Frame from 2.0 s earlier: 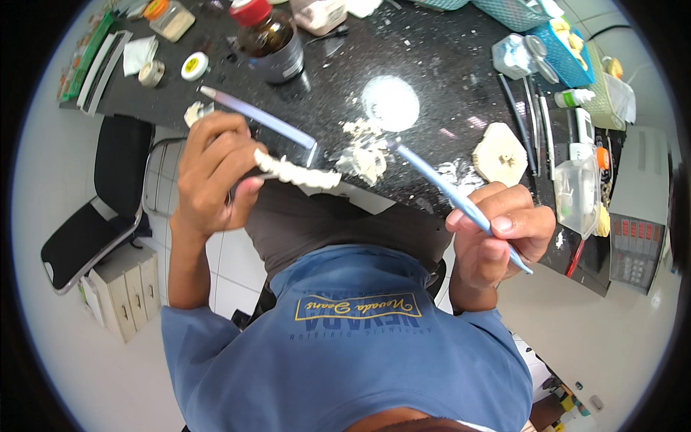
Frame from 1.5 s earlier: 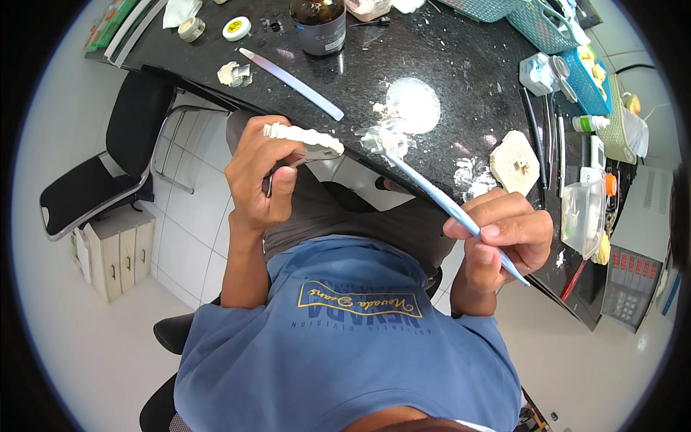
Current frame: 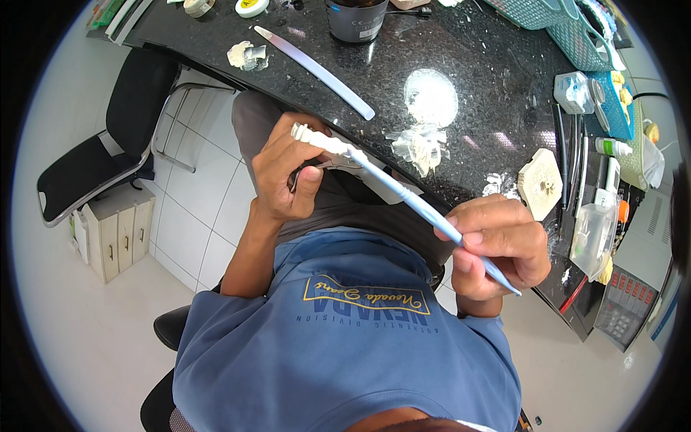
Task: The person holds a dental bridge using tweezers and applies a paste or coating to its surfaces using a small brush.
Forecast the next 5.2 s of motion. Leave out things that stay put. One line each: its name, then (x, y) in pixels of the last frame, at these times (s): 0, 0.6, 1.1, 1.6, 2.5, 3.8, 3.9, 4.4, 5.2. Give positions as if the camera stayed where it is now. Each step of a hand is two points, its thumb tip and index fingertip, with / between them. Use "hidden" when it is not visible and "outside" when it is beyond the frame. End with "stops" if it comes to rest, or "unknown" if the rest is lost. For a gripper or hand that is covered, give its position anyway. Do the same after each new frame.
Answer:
cream horseshoe-shaped dental bridge: (325, 141) (327, 140) (328, 140) (328, 140) (331, 142) (333, 143) (333, 143) (334, 145) (344, 126)
metal locking tweezers: (315, 165) (319, 163) (319, 162) (319, 163) (319, 164) (321, 164) (321, 164) (321, 164) (343, 179)
light blue applicator brush: (435, 217) (440, 215) (439, 211) (438, 216) (435, 216) (436, 216) (439, 214) (444, 206) (467, 202)
left hand: (325, 166)/(328, 148) (323, 167)/(325, 149) (323, 166)/(325, 150) (324, 165)/(329, 148) (324, 165)/(328, 149) (325, 166)/(328, 149) (325, 166)/(329, 149) (325, 166)/(329, 149) (339, 187)/(359, 171)
right hand: (454, 245)/(472, 234) (447, 241)/(473, 231) (444, 237)/(470, 227) (453, 239)/(474, 230) (451, 241)/(471, 230) (452, 242)/(472, 229) (453, 241)/(472, 228) (458, 239)/(476, 224) (465, 241)/(503, 234)

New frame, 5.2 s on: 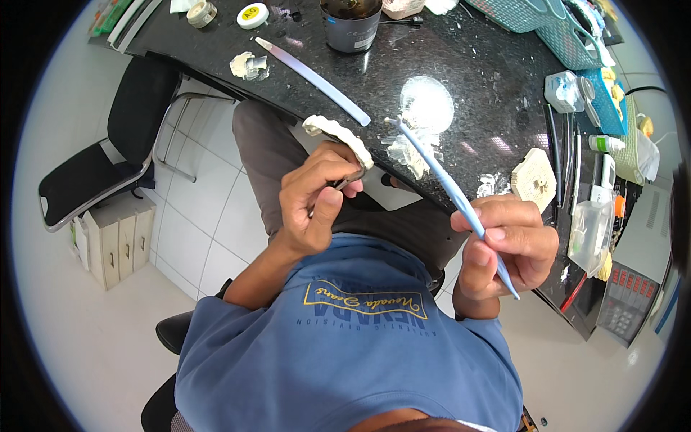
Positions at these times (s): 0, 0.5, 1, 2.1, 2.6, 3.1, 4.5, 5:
cream horseshoe-shaped dental bridge: (341, 133) (324, 125) stops
light blue applicator brush: (460, 201) (429, 203) (423, 208) (422, 207) (430, 206) (427, 209) (432, 214) (432, 218)
right hand: (459, 238)/(495, 230) (438, 233)/(464, 226) (438, 236)/(457, 224) (434, 234)/(456, 221) (441, 233)/(463, 223) (427, 229)/(457, 226) (441, 243)/(461, 229) (443, 243)/(459, 231)

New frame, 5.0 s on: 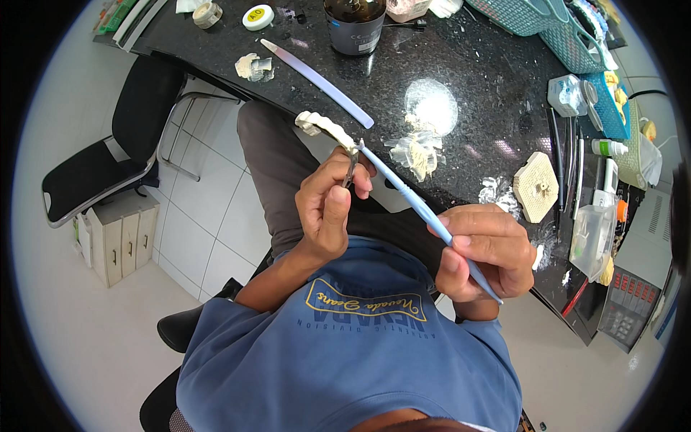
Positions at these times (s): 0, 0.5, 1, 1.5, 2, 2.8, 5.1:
cream horseshoe-shaped dental bridge: (328, 125) (329, 124) (365, 73) (426, 62) (468, 88) (476, 97) (478, 101)
metal locking tweezers: (349, 175) (348, 173) (364, 159) (407, 149) (433, 156) (435, 168) (437, 173)
light blue applicator brush: (433, 220) (434, 218) (500, 214) (494, 227) (500, 218) (499, 208) (504, 208)
left hand: (339, 189)/(365, 183) (340, 187)/(366, 182) (348, 172)/(369, 183) (374, 157)/(399, 211) (411, 157)/(413, 209) (417, 162)/(411, 221) (418, 167)/(409, 222)
right hand: (444, 245)/(460, 233) (437, 238)/(461, 234) (497, 254)/(518, 240) (487, 248)/(514, 247) (490, 239)/(511, 241) stops

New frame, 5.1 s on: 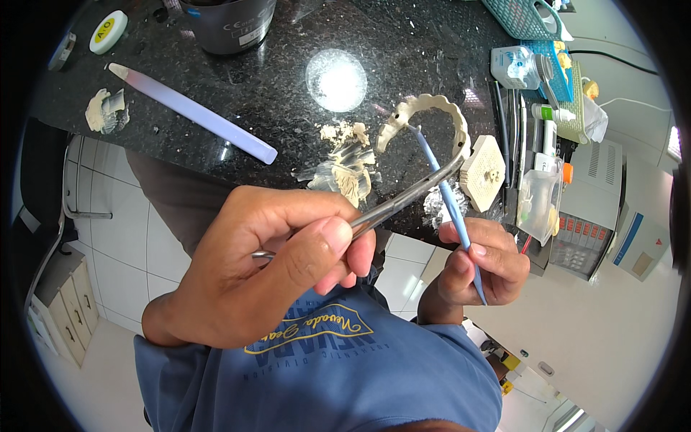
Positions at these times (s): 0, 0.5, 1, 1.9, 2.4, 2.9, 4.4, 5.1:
cream horseshoe-shaped dental bridge: (431, 102) (432, 101) (431, 100) (431, 101) (431, 99) (433, 101) (409, 125) (413, 125)
metal locking tweezers: (380, 212) (382, 212) (382, 212) (382, 212) (383, 211) (384, 212) (369, 224) (372, 224)
light blue applicator brush: (455, 212) (438, 221) (442, 223) (438, 223) (441, 224) (446, 218) (445, 225) (447, 224)
left hand: (357, 223)/(352, 273) (356, 224)/(352, 274) (359, 224)/(352, 273) (354, 226)/(353, 272) (354, 227)/(354, 271) (356, 226)/(355, 274) (340, 240)/(342, 232) (340, 240)/(346, 232)
right hand: (445, 245)/(469, 245) (440, 250)/(462, 251) stops

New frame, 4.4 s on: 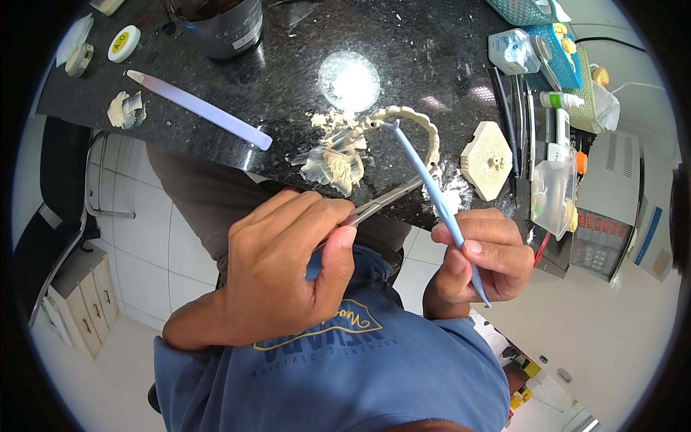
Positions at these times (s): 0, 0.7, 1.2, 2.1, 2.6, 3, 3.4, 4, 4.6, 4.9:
cream horseshoe-shaped dental bridge: (402, 111) (405, 111) (406, 110) (406, 112) (407, 112) (406, 112) (396, 110) (398, 123) (504, 145) (527, 146)
metal locking tweezers: (367, 210) (370, 210) (370, 209) (371, 209) (372, 209) (371, 209) (364, 207) (367, 220) (453, 205) (485, 195)
light blue applicator brush: (445, 211) (447, 210) (449, 210) (447, 210) (446, 212) (443, 212) (487, 217) (526, 238) (537, 236) (534, 233)
left hand: (338, 225)/(341, 218) (338, 224)/(345, 218) (338, 224)/(345, 218) (340, 225)/(346, 217) (340, 225)/(348, 215) (340, 225)/(346, 217) (341, 228)/(345, 215) (346, 236)/(356, 232) (449, 215)/(420, 230) (480, 198)/(453, 203)
right hand: (438, 243)/(469, 239) (441, 238)/(468, 239) (443, 235)/(468, 238) (441, 242)/(468, 240) (436, 242)/(465, 240) (436, 243)/(465, 240) (470, 251)/(501, 255) (515, 262)/(532, 266) (533, 252)/(543, 251) (530, 246)/(540, 245)

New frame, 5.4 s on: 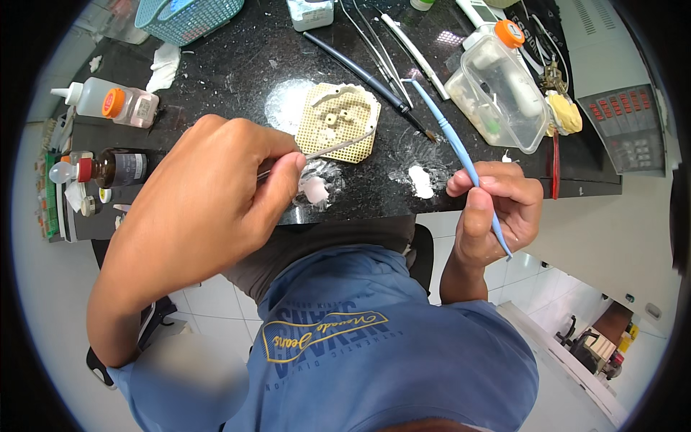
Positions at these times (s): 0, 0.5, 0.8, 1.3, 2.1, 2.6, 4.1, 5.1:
metal locking tweezers: (313, 154) (314, 153) (303, 156) (302, 157) (295, 155) (290, 154) hidden hidden
light blue applicator brush: (468, 164) (469, 165) (469, 163) (466, 166) (466, 165) (465, 165) (447, 188) (167, 250)
left hand: (292, 159)/(270, 180) (289, 160)/(267, 180) (284, 175)/(275, 171) (279, 176)/(277, 172) (254, 167)/(266, 156) (228, 166)/(261, 146) (294, 229)/(293, 220) (314, 197)/(306, 202)
right hand: (470, 187)/(489, 178) (473, 190)/(492, 178) (473, 190)/(492, 178) (471, 187)/(489, 178) (469, 187)/(487, 177) (468, 186)/(486, 177) (443, 198)/(460, 192) (177, 253)/(165, 253)

